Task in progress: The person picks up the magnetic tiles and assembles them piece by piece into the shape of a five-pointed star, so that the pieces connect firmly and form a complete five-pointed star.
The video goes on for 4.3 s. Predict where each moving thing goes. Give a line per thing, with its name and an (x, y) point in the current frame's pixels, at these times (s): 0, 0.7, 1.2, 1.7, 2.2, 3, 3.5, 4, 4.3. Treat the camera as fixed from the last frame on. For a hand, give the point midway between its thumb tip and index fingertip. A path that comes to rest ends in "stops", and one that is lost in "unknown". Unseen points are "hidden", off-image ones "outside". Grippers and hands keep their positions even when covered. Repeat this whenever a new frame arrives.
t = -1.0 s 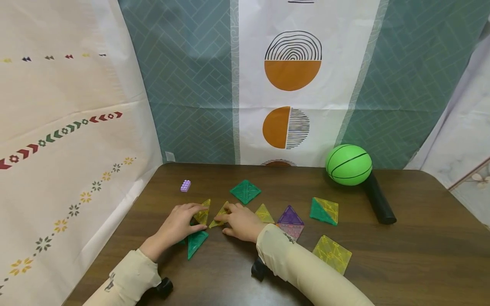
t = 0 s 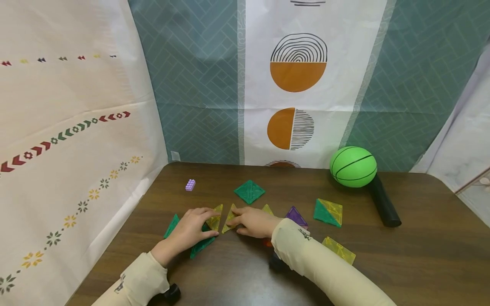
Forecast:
yellow triangular magnetic tile: (230, 218) (233, 219) (236, 216) (239, 223) stops
green triangular magnetic tile: (200, 247) (200, 247) (214, 236) (214, 240) (217, 250) (216, 255) (214, 256) (220, 259) (225, 261)
green triangular magnetic tile: (171, 226) (171, 226) (171, 226) (171, 226) (171, 226) (184, 235) (183, 235) (192, 243) (201, 254)
left hand: (217, 224) (224, 227) (215, 233) (212, 248) (213, 259) (188, 233) (187, 238) (196, 245) (205, 256)
right hand: (229, 228) (231, 233) (223, 238) (224, 239) (224, 239) (215, 250) (216, 266) (222, 268) (227, 268)

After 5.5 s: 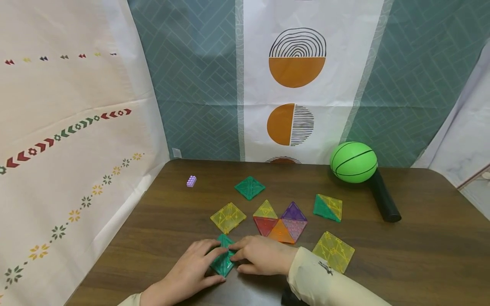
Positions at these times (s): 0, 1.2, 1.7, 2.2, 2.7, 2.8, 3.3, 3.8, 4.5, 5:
green triangular magnetic tile: (218, 260) (220, 239) stops
left hand: (224, 265) (257, 208) (265, 220) (269, 225) (270, 225) (270, 226) (270, 226) (271, 225) stops
right hand: (231, 266) (278, 210) (295, 217) (293, 221) (293, 217) (295, 218) stops

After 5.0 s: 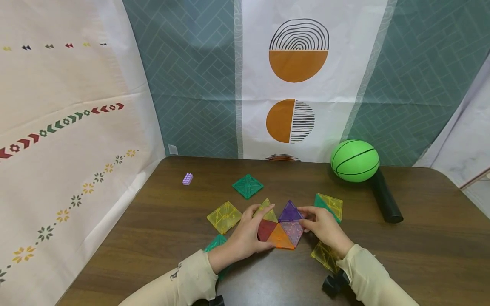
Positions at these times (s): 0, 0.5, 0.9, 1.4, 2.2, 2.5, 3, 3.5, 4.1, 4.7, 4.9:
left hand: (272, 223) (257, 210) (257, 212) (257, 211) (256, 209) (256, 209) (256, 209) (256, 208) (259, 212) (266, 216) (270, 216)
right hand: (297, 216) (299, 216) (299, 216) (298, 216) (301, 207) (302, 207) (302, 207) (301, 206) (297, 211) (294, 214) (292, 214)

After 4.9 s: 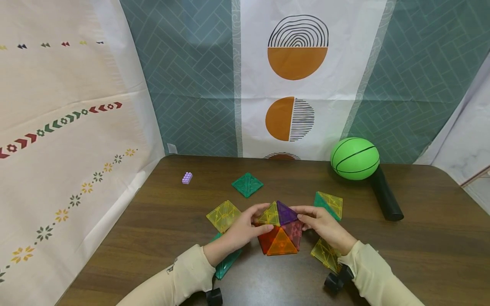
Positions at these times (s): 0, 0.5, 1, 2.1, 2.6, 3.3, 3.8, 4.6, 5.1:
multicolored five-triangle magnetic tile assembly: (279, 228) (280, 228) (279, 226) (280, 223) (280, 217) (279, 209) (274, 209) stops
left hand: (269, 215) (273, 222) (271, 221) (270, 228) (270, 220) (268, 212) (249, 194) (245, 186) (246, 185)
right hand: (292, 212) (289, 215) (290, 217) (286, 227) (286, 219) (285, 211) (282, 198) (258, 180) (254, 182)

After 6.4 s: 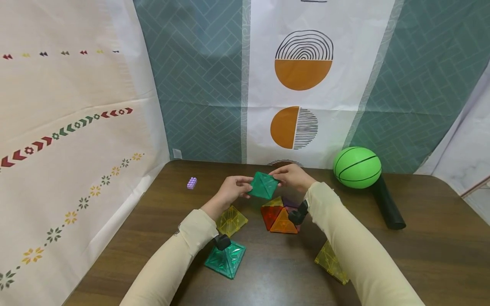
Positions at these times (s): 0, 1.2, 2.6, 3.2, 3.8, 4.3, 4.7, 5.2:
yellow triangular magnetic tile: (225, 221) (225, 221) (225, 221) (226, 220) (226, 219) (230, 213) (237, 211) (250, 216)
yellow triangular magnetic tile: (237, 221) (237, 221) (237, 221) (237, 221) (238, 218) (243, 212) (248, 205) (258, 207)
green two-triangle magnetic tile diamond: (263, 185) (270, 195) (273, 199) stops
left hand: (251, 184) (258, 194) (232, 218) (229, 221) (230, 219) (234, 213) (229, 201) (239, 214)
right hand: (269, 176) (273, 189) (248, 203) (240, 218) (239, 215) (244, 205) (249, 196) (251, 195)

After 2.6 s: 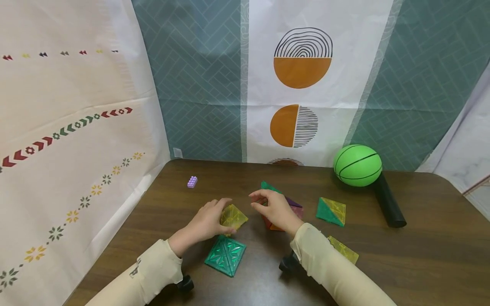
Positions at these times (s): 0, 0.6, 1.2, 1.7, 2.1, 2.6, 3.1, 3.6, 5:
yellow triangular magnetic tile: (227, 218) (225, 219) (225, 217) (230, 211) (237, 209) (250, 214) (256, 219) stops
yellow triangular magnetic tile: (238, 218) (236, 219) (237, 216) (242, 210) (248, 203) (258, 205) (262, 210) (266, 210) (266, 212)
left hand: (232, 217) (229, 219) (230, 218) (234, 211) (229, 199) (239, 212) (247, 221) (251, 221) (234, 216)
right hand: (248, 202) (240, 217) (239, 214) (244, 204) (249, 194) (251, 193) (249, 202) (251, 204) (250, 200)

